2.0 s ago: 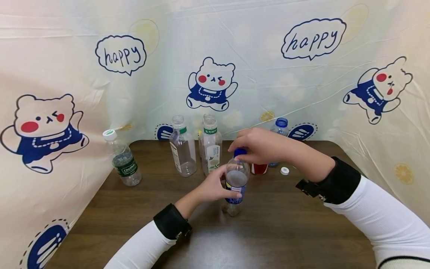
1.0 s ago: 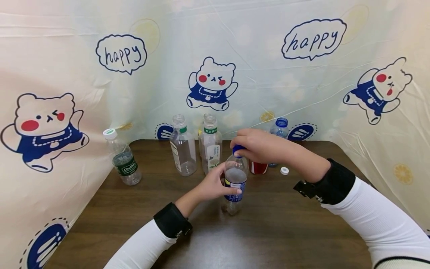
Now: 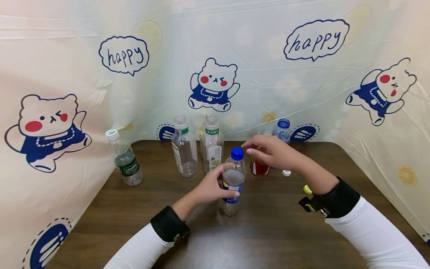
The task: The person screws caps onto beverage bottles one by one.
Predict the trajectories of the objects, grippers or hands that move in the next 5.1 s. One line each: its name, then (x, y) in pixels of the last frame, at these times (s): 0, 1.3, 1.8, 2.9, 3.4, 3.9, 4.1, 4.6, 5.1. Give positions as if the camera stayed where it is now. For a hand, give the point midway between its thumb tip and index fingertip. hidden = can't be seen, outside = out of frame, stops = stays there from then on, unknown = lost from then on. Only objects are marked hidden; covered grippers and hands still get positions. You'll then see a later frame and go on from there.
clear bottle with blue label: (232, 185) (212, 180) (175, 172) (117, 173) (117, 169) stops
blue bottle cap: (237, 153) (209, 149) (164, 143) (96, 146) (97, 143) stops
left hand: (236, 179) (214, 175) (175, 167) (110, 167) (110, 165) (111, 167) (106, 166) (128, 158) (175, 144)
right hand: (244, 153) (248, 187) (246, 188) (250, 188) stops

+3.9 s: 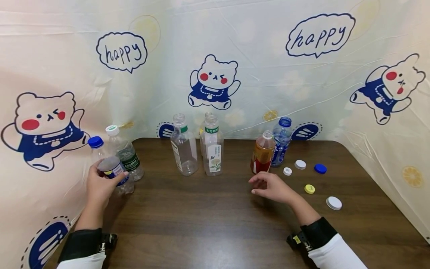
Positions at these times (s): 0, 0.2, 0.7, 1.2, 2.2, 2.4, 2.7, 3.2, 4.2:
clear square bottle with green neck band: (184, 146) (184, 146) (184, 146) (184, 146) (184, 146) (182, 146) (179, 149) (184, 157) (213, 172)
left hand: (109, 166) (104, 165) (126, 157) (174, 143) (181, 141) (179, 142) (177, 145) (183, 154) (212, 168)

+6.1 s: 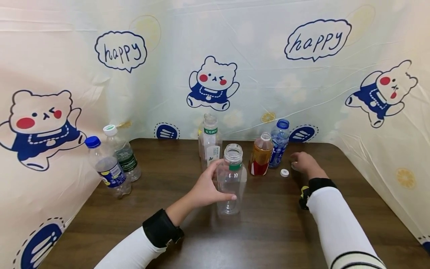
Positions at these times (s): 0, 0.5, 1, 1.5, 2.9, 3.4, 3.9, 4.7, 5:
wide white bottle cap: (294, 165) (289, 161) (281, 154) (268, 145) (235, 148) (235, 152) (236, 148) stops

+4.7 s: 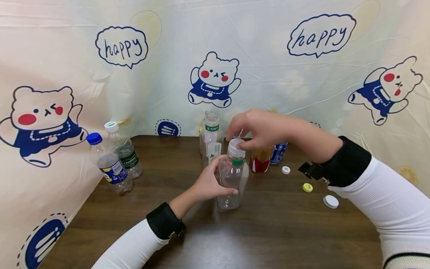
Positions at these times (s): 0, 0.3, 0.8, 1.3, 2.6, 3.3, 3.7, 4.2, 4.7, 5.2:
clear square bottle with green neck band: (233, 177) (233, 177) (233, 177) (234, 177) (234, 180) (231, 178) (227, 177) (226, 178) (225, 178) (215, 178)
wide white bottle cap: (236, 146) (237, 146) (238, 145) (237, 146) (236, 142) (234, 144) (230, 143) (228, 143) (227, 143) (214, 144)
left hand: (232, 173) (232, 173) (233, 173) (233, 173) (233, 172) (230, 172) (226, 171) (225, 171) (224, 171) (213, 172)
right hand: (232, 145) (233, 149) (231, 147) (231, 149) (230, 145) (237, 143) (244, 153) (246, 168) (248, 175) (248, 177)

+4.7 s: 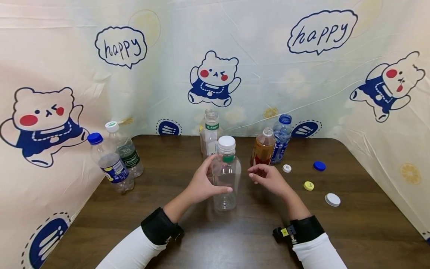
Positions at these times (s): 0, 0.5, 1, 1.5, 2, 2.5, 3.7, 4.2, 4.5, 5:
clear square bottle with green neck band: (225, 177) (215, 177) (188, 168) (172, 154) (160, 141) (151, 137) (147, 134) stops
wide white bottle cap: (226, 143) (213, 144) (179, 135) (161, 124) (150, 113) (142, 110) (138, 108) stops
clear square bottle with green band and white label: (212, 137) (212, 137) (212, 137) (212, 137) (212, 137) (212, 137) (212, 137) (212, 137) (212, 137) (209, 146)
left hand: (225, 171) (213, 171) (184, 162) (168, 149) (156, 136) (146, 132) (143, 130) (154, 133) (187, 138) (208, 140)

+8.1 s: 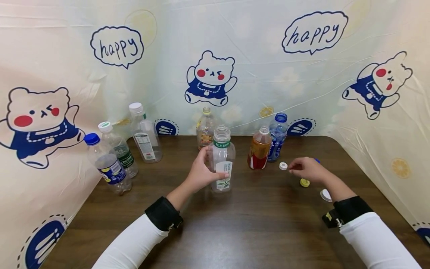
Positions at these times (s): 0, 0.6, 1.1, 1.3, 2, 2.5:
wide white bottle cap: (326, 195) (326, 195) (327, 199) (327, 198) (292, 164) (248, 122)
right hand: (289, 173) (318, 191) (323, 196) (322, 196) (289, 168) (242, 130)

